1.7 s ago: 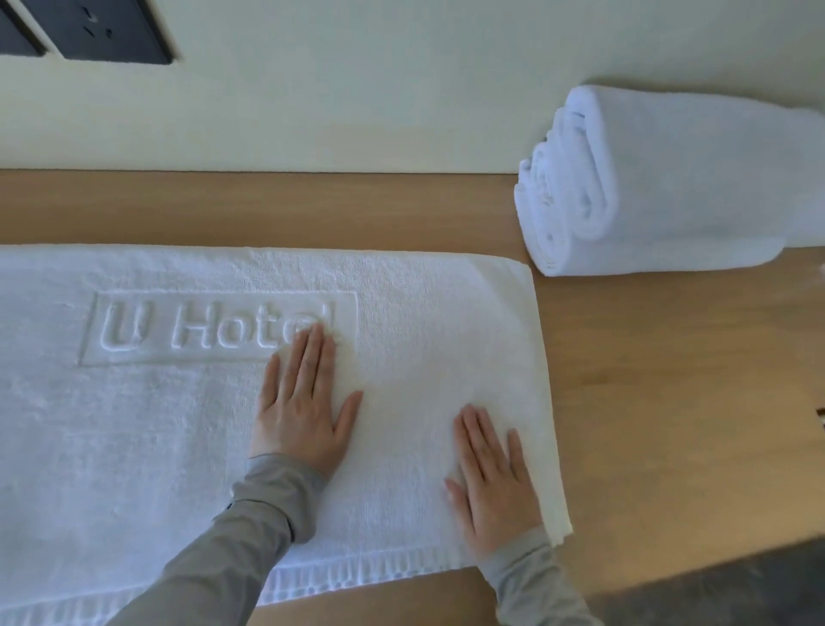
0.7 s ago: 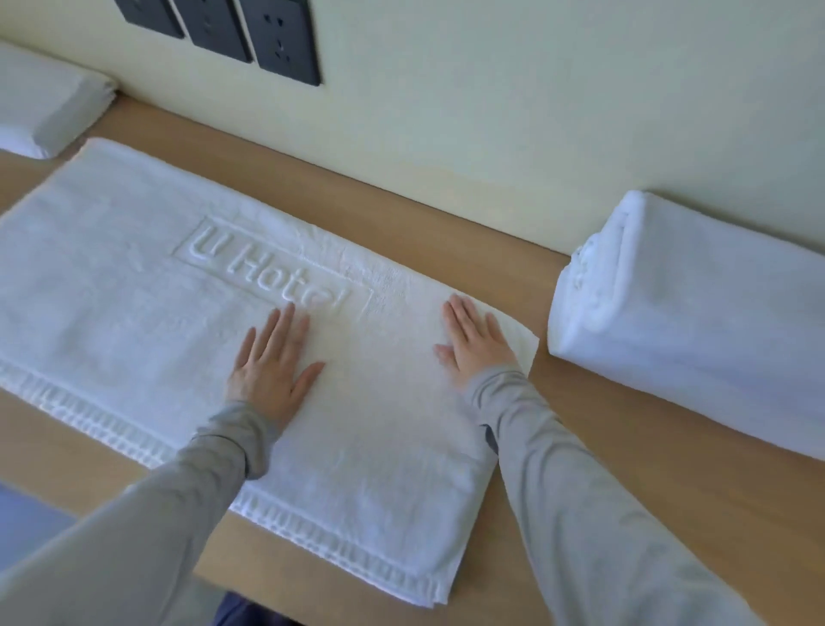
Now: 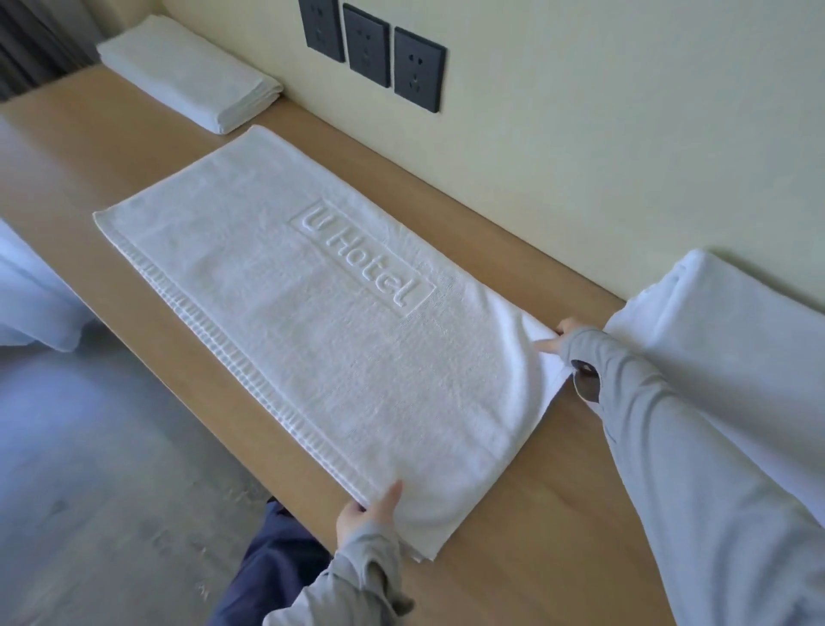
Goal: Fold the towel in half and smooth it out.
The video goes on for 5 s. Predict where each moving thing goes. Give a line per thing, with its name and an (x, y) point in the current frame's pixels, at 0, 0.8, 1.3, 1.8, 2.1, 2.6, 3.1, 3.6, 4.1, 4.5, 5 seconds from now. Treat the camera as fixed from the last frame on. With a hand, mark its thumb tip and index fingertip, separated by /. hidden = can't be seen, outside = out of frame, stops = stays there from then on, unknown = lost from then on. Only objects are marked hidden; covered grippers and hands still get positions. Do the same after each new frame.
white U Hotel towel: (329, 316) (275, 258) (202, 184) (237, 225) (232, 207) (224, 211) (233, 220) (244, 219) stops
left hand: (400, 479)/(392, 498) (208, 314)/(228, 304) (98, 225)/(63, 236) (120, 216)/(111, 222) (127, 168)/(137, 194) (111, 165)/(123, 204) (116, 182)/(122, 203) (154, 184)/(166, 189) (159, 191)/(165, 187) (152, 181)/(155, 170) (242, 265)/(240, 261)
right hand: (533, 339)/(562, 329) (481, 161)/(477, 144) (271, 36)/(276, 49) (257, 122)/(268, 131) (224, 141)/(221, 142) (193, 123)/(225, 131) (221, 104)/(241, 115) (156, 179)/(153, 168) (182, 200)/(189, 175) (303, 159)/(342, 153) (335, 201)/(349, 181)

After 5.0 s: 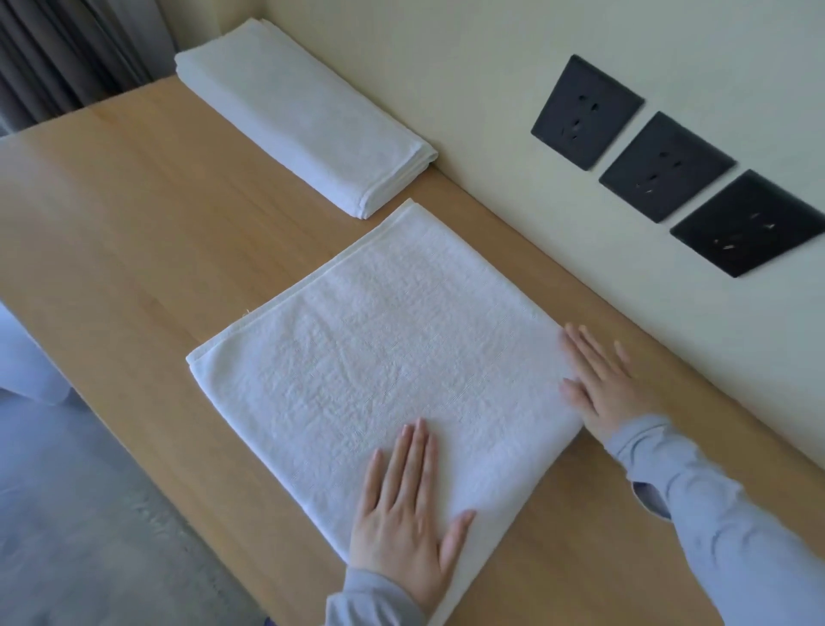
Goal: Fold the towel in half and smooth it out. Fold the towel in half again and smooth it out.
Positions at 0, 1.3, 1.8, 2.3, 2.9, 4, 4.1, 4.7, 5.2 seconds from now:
white U Hotel towel: (400, 387) (406, 376) (442, 424) (515, 497) (525, 487) (551, 533) (577, 522) (549, 426) (557, 420)
left hand: (465, 499)/(422, 451) (276, 382)/(208, 384) (322, 387)/(311, 415) (447, 352)/(420, 338) (493, 451)/(495, 398) (362, 523)/(415, 482) (383, 479)/(436, 424) (480, 272)/(451, 290) (505, 281)/(480, 259)
right hand: (567, 377)/(565, 331) (492, 284)/(506, 291) (539, 313)/(594, 331) (668, 571)/(674, 591) (599, 556)/(616, 518) outside outside (704, 433)/(705, 448) (705, 430)/(729, 448)

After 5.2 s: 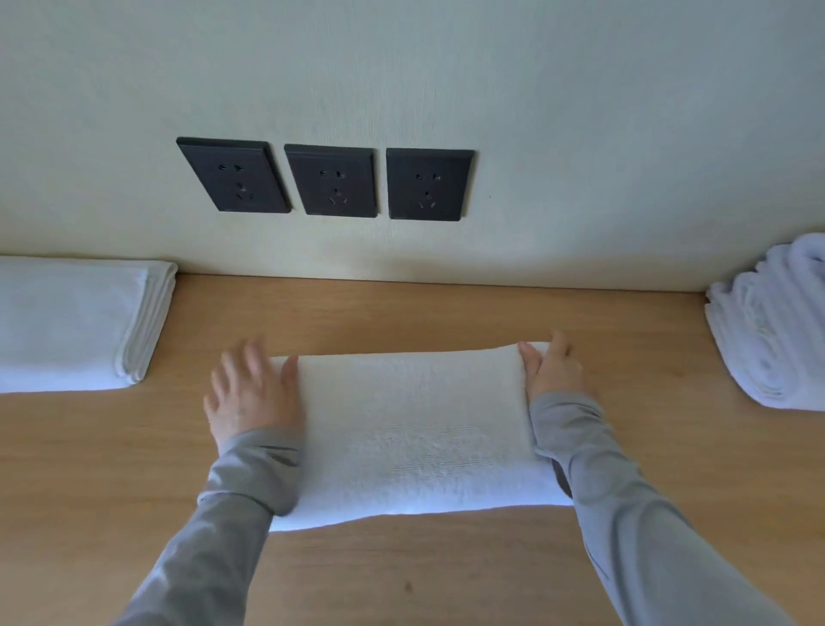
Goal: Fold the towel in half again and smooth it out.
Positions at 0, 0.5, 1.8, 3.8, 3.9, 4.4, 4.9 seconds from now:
white U Hotel towel: (419, 430) (422, 431) (422, 434) hidden hidden outside outside
left hand: (290, 356)/(261, 348) (437, 395)/(424, 344) (325, 539)/(322, 423) unknown
right hand: (529, 341)/(557, 336) (445, 395)/(453, 357) (522, 530)/(522, 415) unknown

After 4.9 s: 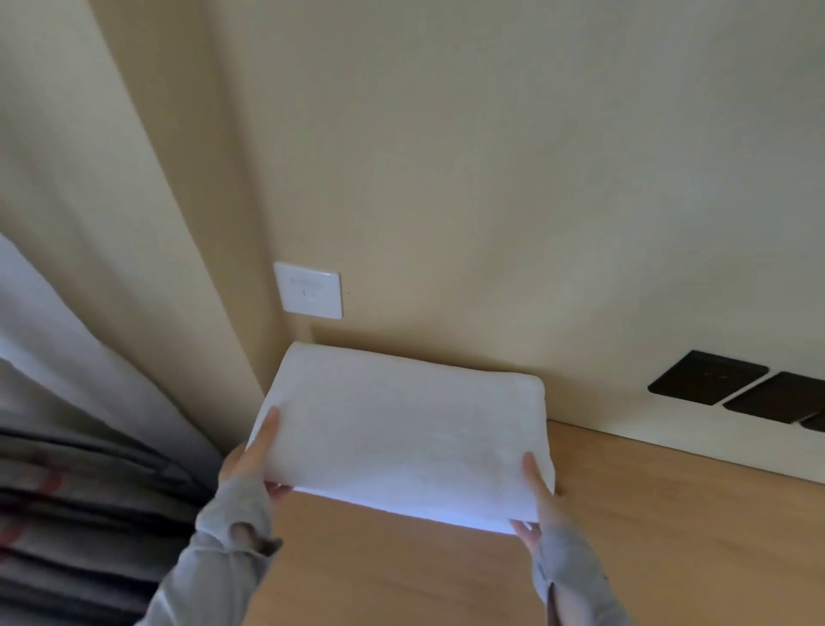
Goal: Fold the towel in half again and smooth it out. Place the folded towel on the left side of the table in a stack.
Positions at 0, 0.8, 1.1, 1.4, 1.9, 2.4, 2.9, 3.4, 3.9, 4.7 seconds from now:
left hand: (280, 405)/(268, 438) (301, 370)/(280, 390) (296, 355)/(284, 380) (298, 355)/(286, 376) (422, 414)/(419, 373) (293, 407)/(289, 369) (759, 437)/(738, 361) outside outside outside
right hand: (517, 451)/(531, 471) (508, 415)/(517, 440) (520, 423)/(521, 447) (516, 415)/(519, 443) (440, 415)/(459, 376) (588, 431)/(599, 392) outside unknown

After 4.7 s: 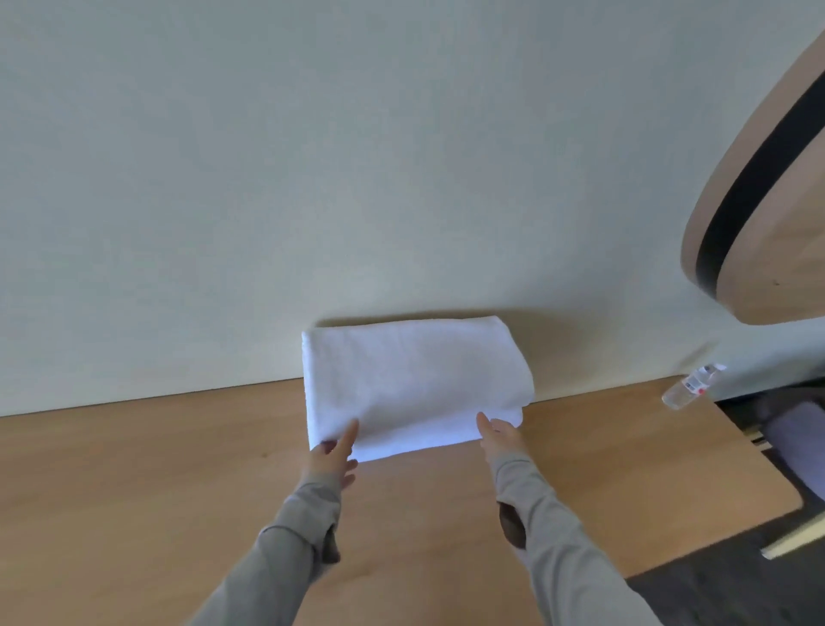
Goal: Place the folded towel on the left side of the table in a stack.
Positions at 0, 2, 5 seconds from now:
folded white towel: (415, 372) hidden outside

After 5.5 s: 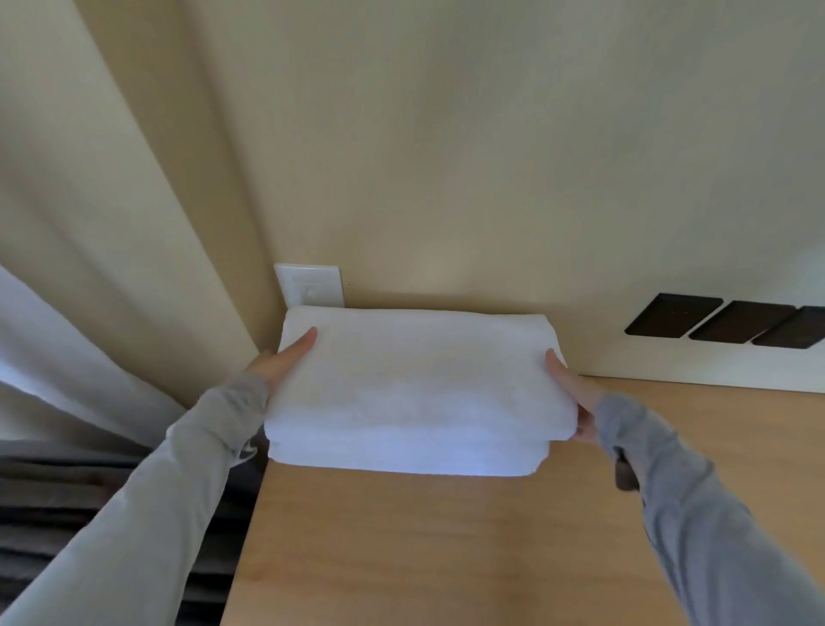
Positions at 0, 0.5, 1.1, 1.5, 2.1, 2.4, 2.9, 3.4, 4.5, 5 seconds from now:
left hand: (320, 329)/(308, 361) (315, 309)/(297, 313) (313, 321)/(291, 336) (423, 358)/(419, 317) (336, 347)/(325, 304) (414, 299)/(405, 252) outside unknown
right hand: (536, 352)/(540, 394) (530, 338)/(538, 352) (533, 352)/(548, 365) (435, 356)/(438, 320) (507, 360)/(523, 324) (532, 335)/(552, 292) outside unknown

